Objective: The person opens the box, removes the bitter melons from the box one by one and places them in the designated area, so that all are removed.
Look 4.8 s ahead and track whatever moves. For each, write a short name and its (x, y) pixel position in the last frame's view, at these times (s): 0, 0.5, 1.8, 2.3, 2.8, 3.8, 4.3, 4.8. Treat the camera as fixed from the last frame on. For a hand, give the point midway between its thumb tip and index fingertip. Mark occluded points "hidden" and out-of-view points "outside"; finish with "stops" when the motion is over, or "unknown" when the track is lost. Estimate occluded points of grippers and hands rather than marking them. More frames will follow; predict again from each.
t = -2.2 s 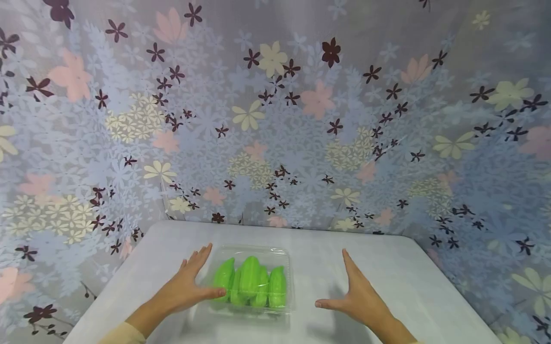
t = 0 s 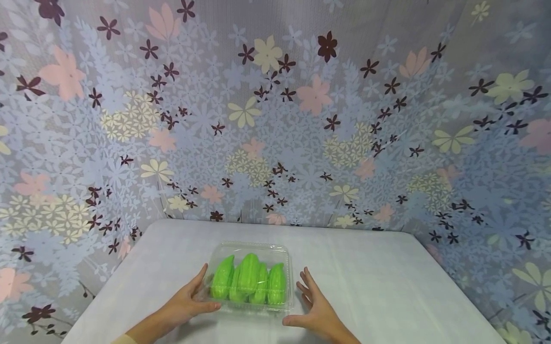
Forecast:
right hand: (301, 286) (295, 288) (291, 287) (293, 284) (294, 281) (287, 264) (280, 261) (270, 261)

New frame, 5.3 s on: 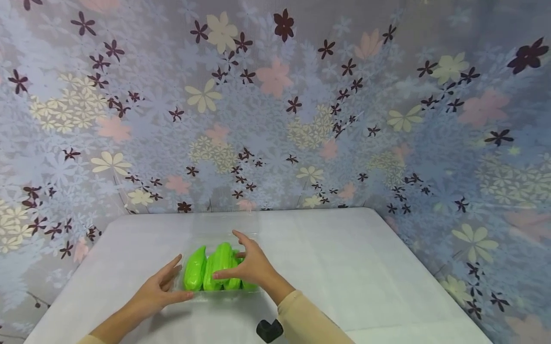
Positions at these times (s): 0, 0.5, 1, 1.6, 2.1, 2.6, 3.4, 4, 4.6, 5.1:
green bitter melon: (222, 262) (222, 262) (222, 262) (220, 261) (221, 260) (229, 256) (267, 244) (303, 247) (306, 255) (306, 256)
right hand: (230, 249) (225, 246) (223, 245) (223, 247) (221, 250) (230, 248) (270, 235) (305, 239) (310, 247) (310, 247)

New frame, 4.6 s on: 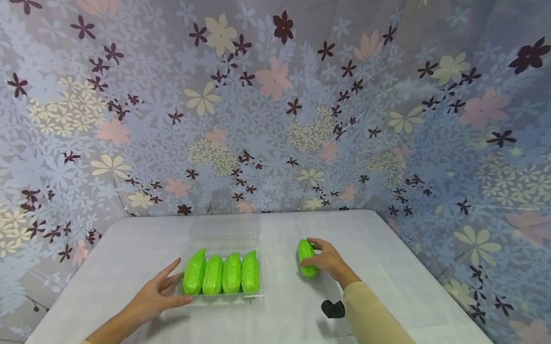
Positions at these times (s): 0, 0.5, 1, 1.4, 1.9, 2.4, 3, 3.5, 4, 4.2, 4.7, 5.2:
green bitter melon: (232, 273) (232, 273) (232, 273) (232, 273) (232, 273) (232, 273) (232, 273) (232, 273) (232, 273) (232, 273) (232, 273) (219, 271)
right hand: (310, 250) (311, 250) (314, 244) (307, 230) (291, 228) (267, 232) (249, 241) (230, 248) (225, 251) (227, 251) (227, 260) (228, 266)

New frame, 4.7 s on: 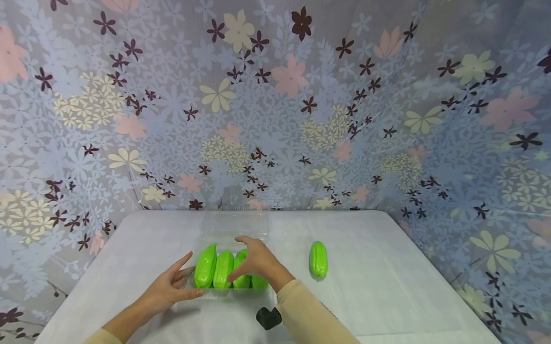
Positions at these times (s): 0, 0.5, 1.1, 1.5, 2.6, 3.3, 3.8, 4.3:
green bitter melon: (241, 269) (239, 268) (241, 268) (240, 263) (271, 242) (308, 241) (330, 248) (338, 256)
right hand: (238, 256) (239, 263) (245, 265) (243, 258) (274, 236) (312, 236) (334, 241) (341, 249)

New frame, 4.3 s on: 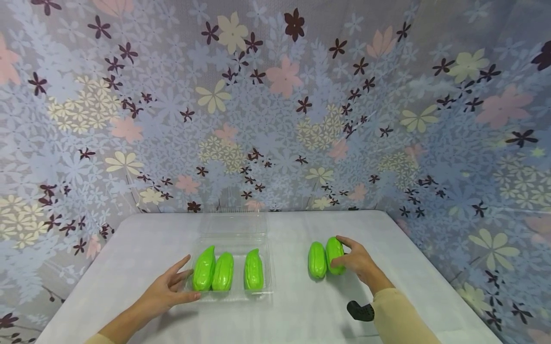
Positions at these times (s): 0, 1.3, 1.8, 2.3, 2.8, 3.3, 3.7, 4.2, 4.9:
right hand: (339, 249) (343, 248) (345, 238) (335, 227) (315, 227) (292, 235) (276, 238) (260, 245) (246, 261)

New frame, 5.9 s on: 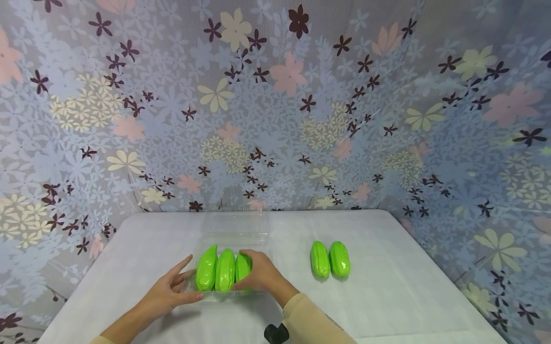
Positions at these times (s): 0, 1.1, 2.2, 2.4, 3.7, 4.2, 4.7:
green bitter melon: (244, 268) (268, 245) (298, 258) (297, 259) (303, 261) stops
right hand: (243, 268) (269, 238) (299, 254) (299, 256) (287, 230) (265, 238) (245, 247)

